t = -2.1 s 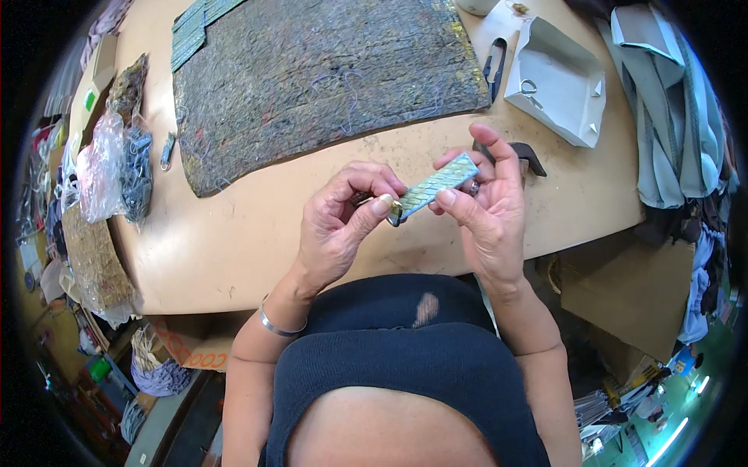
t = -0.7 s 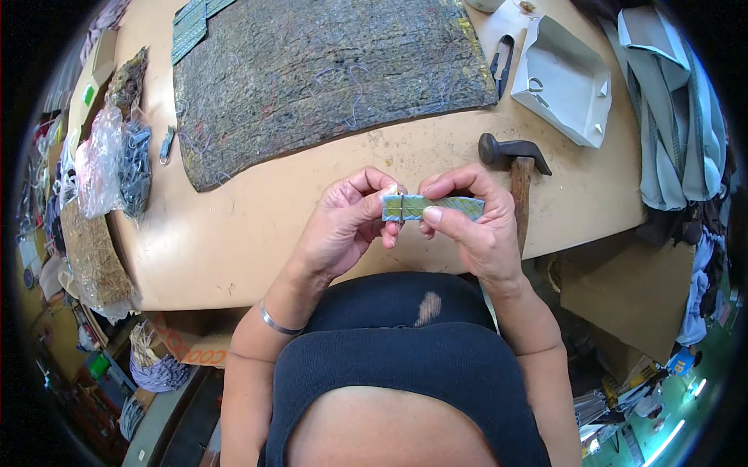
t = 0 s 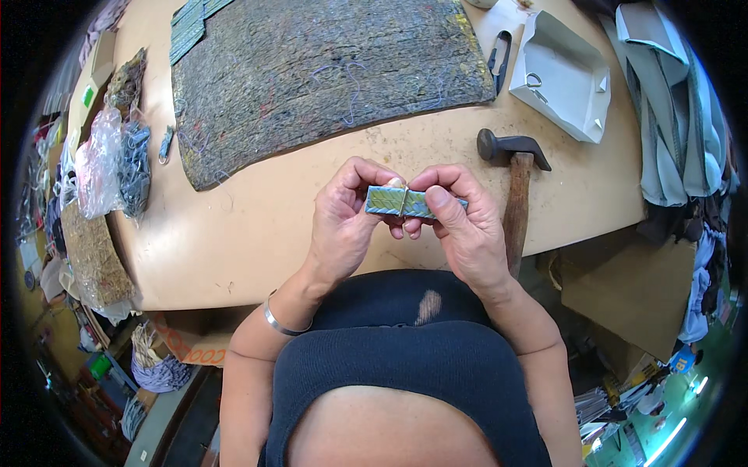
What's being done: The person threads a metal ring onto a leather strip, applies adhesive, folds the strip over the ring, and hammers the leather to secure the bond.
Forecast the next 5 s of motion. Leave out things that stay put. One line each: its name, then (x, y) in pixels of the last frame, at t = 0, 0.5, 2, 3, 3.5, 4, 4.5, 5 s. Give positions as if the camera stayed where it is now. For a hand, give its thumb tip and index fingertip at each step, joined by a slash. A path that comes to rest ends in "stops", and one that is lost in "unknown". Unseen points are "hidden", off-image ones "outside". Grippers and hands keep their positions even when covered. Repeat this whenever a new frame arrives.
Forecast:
blue woven leather strip: (415, 203) (419, 203) (415, 210) (429, 204) (423, 198) (433, 204) stops
left hand: (395, 188)/(395, 183) (389, 196)/(395, 181) (390, 197)/(393, 180) (391, 207)/(399, 203) (402, 201)/(387, 191) (412, 207)/(408, 185) (415, 205)/(402, 170) (415, 208)/(399, 177)
right hand: (436, 187)/(414, 186) (435, 184)/(416, 181) (457, 178)/(423, 178) (419, 206)/(422, 186) (449, 194)/(440, 177) (465, 194)/(452, 178) (474, 192)/(462, 180) (466, 197)/(461, 180)

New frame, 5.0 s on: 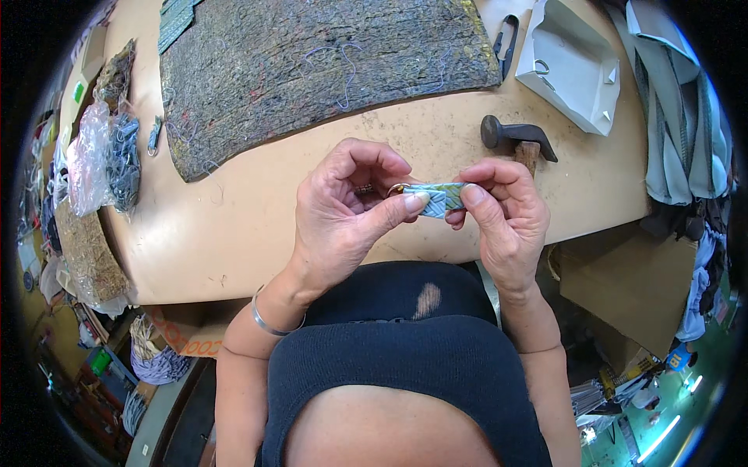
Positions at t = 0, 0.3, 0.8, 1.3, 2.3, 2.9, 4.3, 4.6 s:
metal D-ring: (396, 189) (395, 189) (392, 194) (396, 193) (387, 177) (385, 199) stops
left hand: (415, 198)/(397, 165) (417, 198)/(391, 166) (416, 201)/(384, 170) (417, 196)/(380, 172) (412, 184)/(401, 163) (418, 201)/(410, 186) stops
right hand: (470, 188)/(464, 169) (470, 190)/(464, 171) (468, 194)/(464, 175) (435, 220)/(454, 159) (479, 164)/(442, 152) (456, 201)/(436, 186) (450, 188)/(431, 196) (442, 190)/(426, 198)

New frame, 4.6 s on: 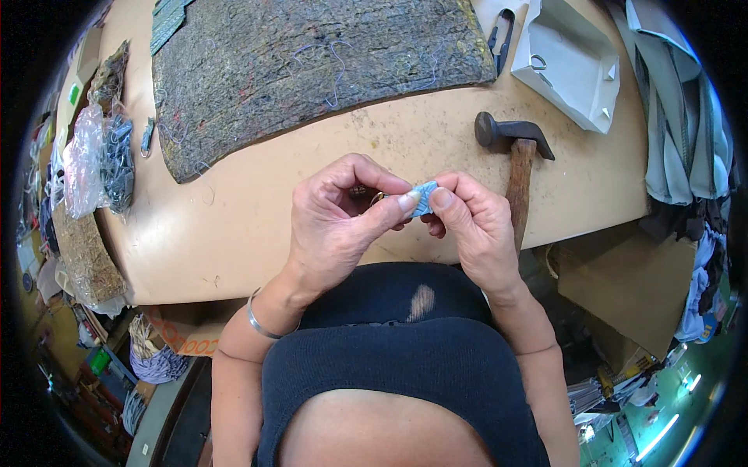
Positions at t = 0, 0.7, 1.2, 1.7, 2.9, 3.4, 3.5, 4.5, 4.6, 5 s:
blue woven leather strip: (423, 198) (425, 203) (411, 150) (404, 145) (401, 146) (392, 147) (392, 147) (401, 147) (371, 137) (64, 163)
metal D-ring: (379, 200) (386, 203) hidden hidden (378, 151) (379, 150) (379, 150) hidden hidden hidden
wooden-handled hammer: (521, 167) (521, 167) (521, 165) (495, 214) (462, 169) (433, 206) (454, 214) (495, 179) stops
left hand: (409, 199)/(401, 188) (412, 201)/(406, 191) (396, 155)/(394, 145) (389, 160)/(392, 145) (373, 151)/(372, 133) (364, 142)/(359, 127) (354, 136)/(349, 126) (386, 158)/(382, 145) (356, 141)/(355, 130) (70, 179)/(62, 166)
right hand: (432, 190)/(417, 199) (433, 190)/(426, 203) (501, 183)/(532, 156) (478, 227)/(500, 189) (468, 185)/(473, 146) (456, 209)/(442, 165) (464, 213)/(454, 167) (500, 175)/(514, 153) stops

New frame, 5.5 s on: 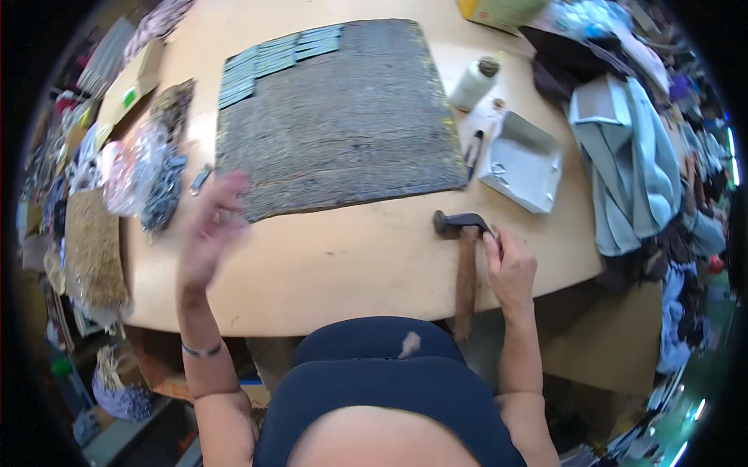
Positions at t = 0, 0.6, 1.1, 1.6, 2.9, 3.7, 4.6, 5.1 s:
blue woven leather strip: (318, 51) (318, 51) (326, 49) (334, 69) (369, 160) (452, 234) (438, 235) (431, 235)
blue woven leather strip: (318, 46) (318, 46) (318, 46) (335, 65) hidden (346, 140) stops
left hand: (245, 226)/(241, 183) (354, 225)/(358, 212) (320, 65)/(317, 53) (325, 74)/(323, 66) (373, 154)/(375, 133) (389, 176)/(403, 159) (411, 222)/(410, 213) (403, 222)/(409, 217)
right hand: (490, 238)/(496, 228) (502, 181)/(502, 170) (527, 182)/(527, 168) (409, 183)/(400, 172) (384, 214)/(377, 189) (459, 252)/(449, 222) (442, 239)/(428, 225) (437, 248)/(428, 232)

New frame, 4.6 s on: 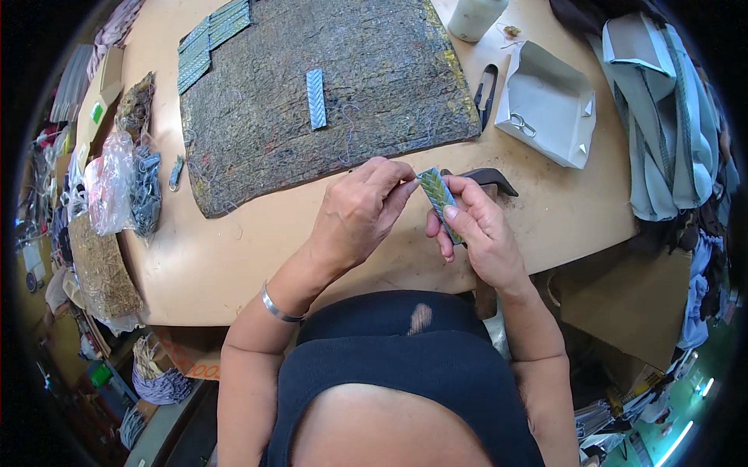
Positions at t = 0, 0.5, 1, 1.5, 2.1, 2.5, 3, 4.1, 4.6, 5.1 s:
blue woven leather strip: (442, 204) (435, 202) (444, 209) (425, 215) (430, 224) (424, 207) (418, 208) (420, 227) (424, 226) (414, 230)
metal D-ring: hidden hidden (388, 193) (402, 202) (413, 215) (408, 206) (414, 201) (416, 221) (422, 216) (403, 219)
left hand: (408, 187)/(405, 177) (400, 186)/(405, 180) (385, 183)/(395, 176) (397, 190)/(408, 186) (403, 204)/(408, 198) (396, 196)/(406, 187) (405, 200)/(412, 190) (408, 217)/(411, 197) (415, 220)/(413, 201) (396, 230)/(398, 221)
right hand: (449, 207)/(431, 188) (444, 216)/(432, 196) (456, 209)/(438, 193) (436, 218)/(420, 208) (438, 207)/(417, 222) (444, 220)/(450, 204) (435, 219)/(438, 208) (432, 223)/(423, 214) (425, 223)/(421, 217) (422, 218)/(415, 214)

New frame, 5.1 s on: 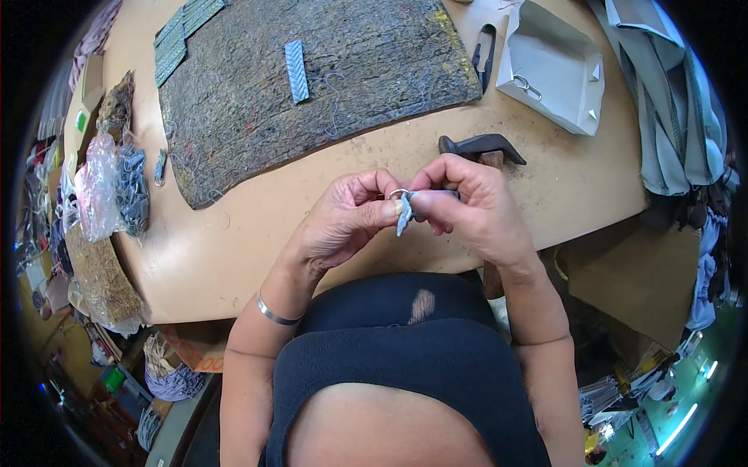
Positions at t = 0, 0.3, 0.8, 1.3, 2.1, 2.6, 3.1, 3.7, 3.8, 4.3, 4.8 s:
blue woven leather strip: (407, 207) (422, 192) (429, 195) (431, 200) (433, 191) (433, 192) (423, 194) (428, 198) (428, 199) (427, 199) (426, 208)
left hand: (391, 206)/(394, 197) (398, 191)/(382, 188) (406, 196)/(384, 160) (405, 200)/(364, 174) (407, 198)/(362, 181) (410, 196)/(367, 182) (404, 186)/(367, 177) (419, 210)/(411, 184) (418, 209)/(410, 186) (407, 197)/(399, 189) (410, 208)/(404, 198)
right hand: (420, 192)/(412, 187) (451, 179)/(436, 171) (465, 177)/(447, 161) (467, 180)/(457, 160) (428, 208)/(447, 145) (430, 200)/(445, 141) (433, 173)/(430, 140) (446, 194)/(445, 138) (449, 196)/(449, 140) (447, 199)/(440, 156) (444, 212)/(424, 190)

